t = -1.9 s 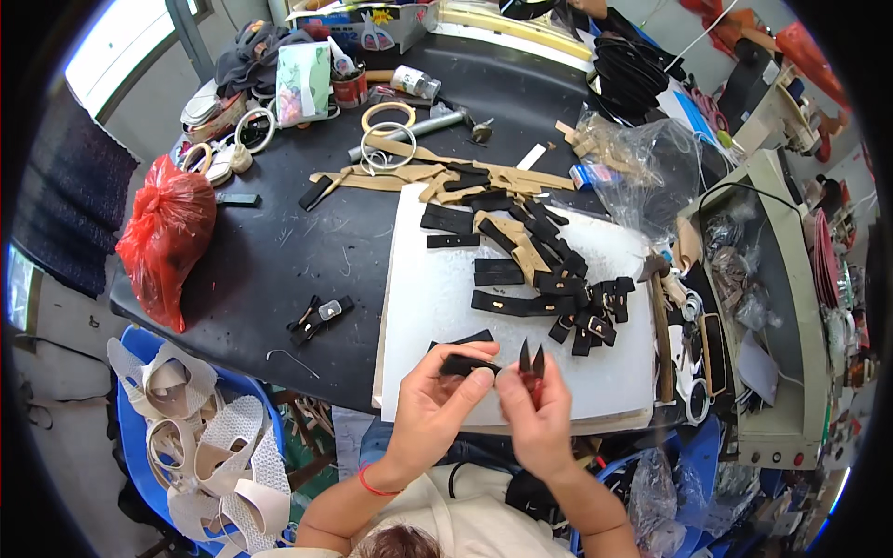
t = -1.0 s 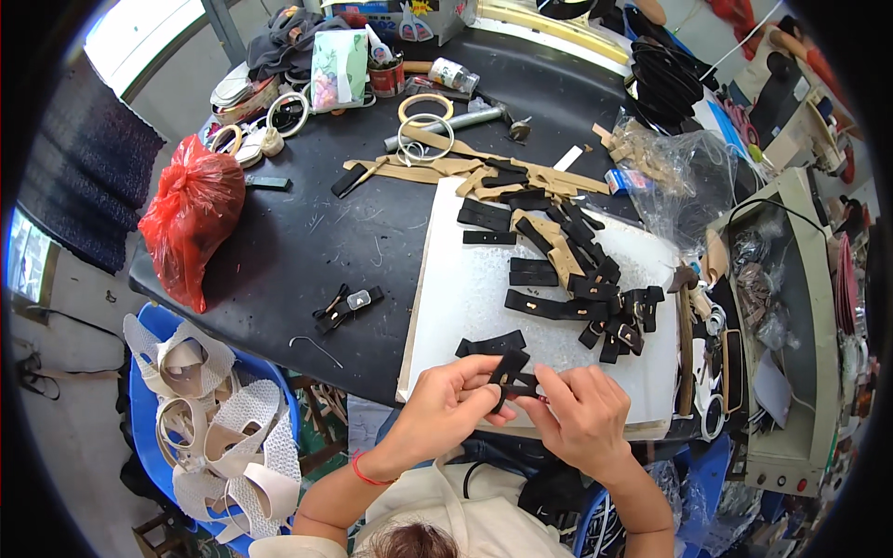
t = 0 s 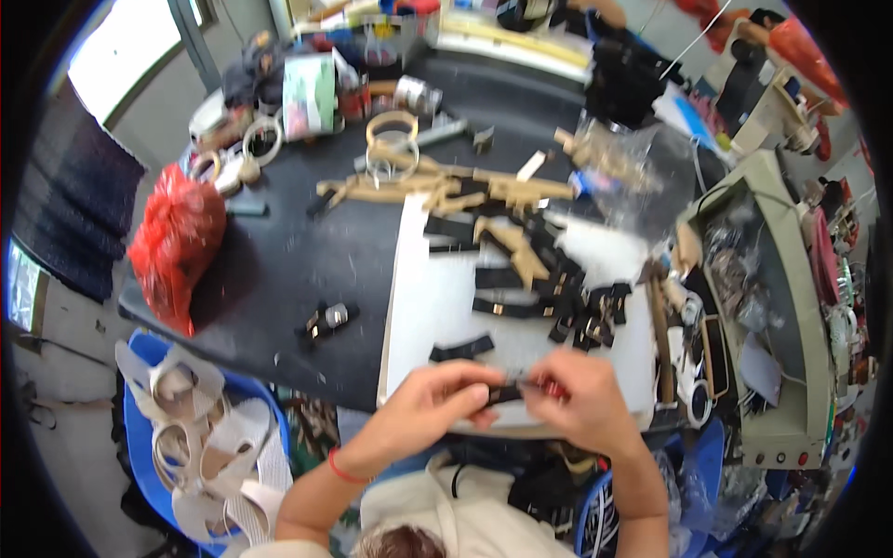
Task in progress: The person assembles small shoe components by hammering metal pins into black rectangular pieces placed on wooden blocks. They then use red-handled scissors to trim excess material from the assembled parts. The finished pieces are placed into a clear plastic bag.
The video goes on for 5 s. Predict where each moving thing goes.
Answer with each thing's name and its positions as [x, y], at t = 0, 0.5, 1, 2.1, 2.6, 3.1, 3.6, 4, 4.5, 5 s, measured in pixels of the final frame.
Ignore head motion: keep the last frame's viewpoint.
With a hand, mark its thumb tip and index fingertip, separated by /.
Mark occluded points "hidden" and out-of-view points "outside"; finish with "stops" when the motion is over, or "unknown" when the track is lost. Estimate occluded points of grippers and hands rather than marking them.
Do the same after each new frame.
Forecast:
red-handled thread snips: [541, 388] [513, 370] [514, 375] [545, 335] [538, 382] [546, 362] [552, 362] [558, 379] [553, 375] [547, 354]
black folded strap piece: [500, 393] [484, 358] [492, 363] [499, 362] [443, 313] [449, 323] stops
black folded strap piece: [453, 247] [453, 247] [453, 247] [453, 247] [453, 247] [459, 249] [462, 280] [509, 361] [500, 364] [493, 370]
small metal buckle with black loop: hidden hidden hidden hidden [518, 370] [522, 371] [515, 378] [515, 382] [512, 379] [501, 382]
left hand: [485, 391]/[499, 376] [479, 374]/[485, 343] [480, 378]/[489, 347] [479, 388]/[482, 358] [413, 353]/[422, 326] [445, 264]/[452, 251] [447, 297]/[452, 282] [491, 387]/[501, 358] [496, 398]/[498, 360] [485, 388]/[493, 367]
right hand: [521, 398]/[534, 383] [508, 381]/[517, 357] [504, 384]/[516, 363] [519, 347]/[519, 339] [498, 378]/[511, 348] [512, 379]/[519, 357] [523, 377]/[523, 367] [518, 386]/[520, 376] [519, 379]/[519, 374] [506, 379]/[508, 359]

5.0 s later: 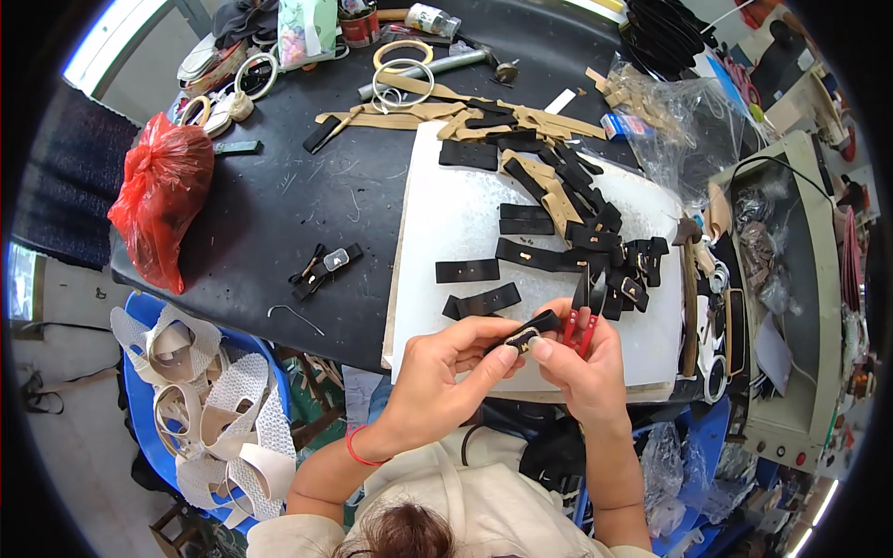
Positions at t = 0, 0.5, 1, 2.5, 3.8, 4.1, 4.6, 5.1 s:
red-handled thread snips: [582, 314] [567, 307] [579, 349] [582, 330] [568, 332] [532, 340] [587, 366] [568, 361]
black folded strap piece: [525, 333] [526, 332] [526, 349] [331, 246] stops
black folded strap piece: [525, 255] [525, 255] [525, 255] [512, 331] [514, 335] [512, 333] [509, 344] [518, 317]
left hand: [509, 350]/[518, 324] [507, 345]/[514, 334] [502, 366]/[515, 326] [503, 332]/[518, 302] [506, 341]/[517, 313] [498, 345]/[505, 312] [495, 341]/[506, 326] [502, 362]/[511, 319]
right hand: [534, 340]/[536, 315] [527, 334]/[520, 322] [536, 357]/[537, 326] [549, 325]/[561, 285] [532, 348]/[564, 306] [527, 352]/[543, 324] [543, 363]/[551, 335] [512, 351]/[534, 302]

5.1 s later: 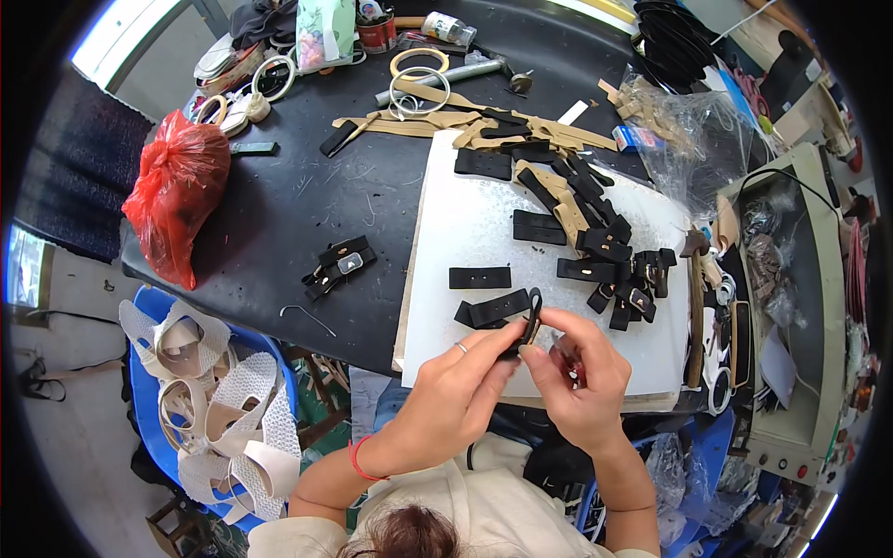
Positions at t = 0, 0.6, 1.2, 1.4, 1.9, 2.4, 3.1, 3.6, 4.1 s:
red-handled thread snips: [575, 368] [605, 384] [591, 348] [592, 354] [591, 355] [594, 326] [565, 360] [550, 362] [585, 359]
black folded strap piece: [527, 324] [518, 296] [509, 273] stops
black folded strap piece: [483, 169] [483, 169] [494, 166] [548, 283] [548, 332] [549, 339] [525, 323] [525, 345] hidden
small metal buckle with black loop: [534, 332] [550, 341] [563, 348] [546, 350] [551, 346] [549, 344] hidden hidden hidden
left hand: [511, 368]/[520, 325] [490, 309]/[497, 295] [472, 165]/[478, 147] [512, 290]/[520, 284] [538, 365]/[543, 330] [538, 361]/[540, 340] [516, 344]/[529, 313] [513, 363]/[524, 331] [350, 294]/[357, 276]
right hand: [521, 358]/[543, 310] [557, 386]/[580, 376] [558, 359]/[565, 339] [547, 363]/[557, 334] [551, 350]/[560, 331] [545, 344]/[546, 330] [547, 363]/[567, 331] [539, 357]/[546, 364] [544, 357]/[567, 336]

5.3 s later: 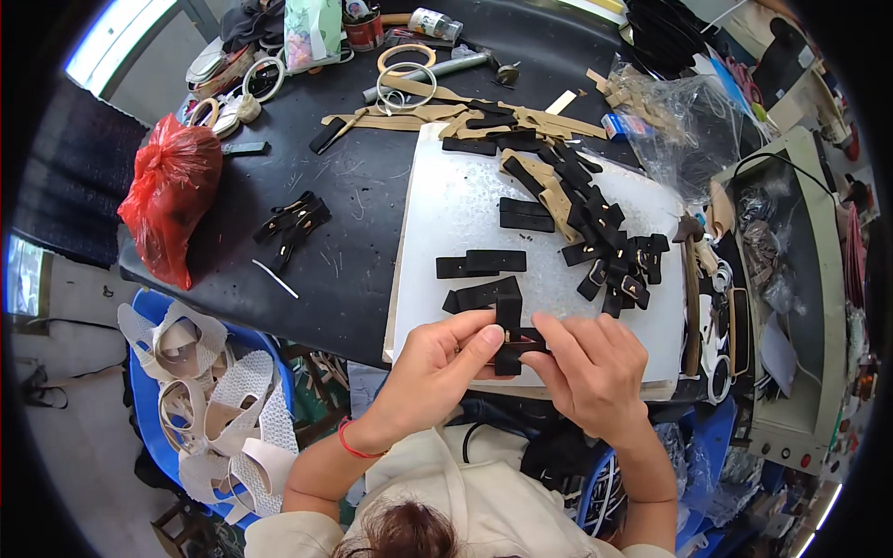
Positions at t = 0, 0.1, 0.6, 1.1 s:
red-handled thread snips: [533, 340] [530, 346] [588, 350] [534, 346]
black folded strap piece: [508, 335] [510, 345] [526, 348] [514, 339]
left hand: [498, 333]/[515, 322] [496, 345]/[510, 334] [517, 358]/[527, 329] [503, 344]/[510, 311]
right hand: [525, 353]/[547, 323] [526, 363]/[542, 340] [545, 344]/[554, 325] [533, 358]/[548, 331]

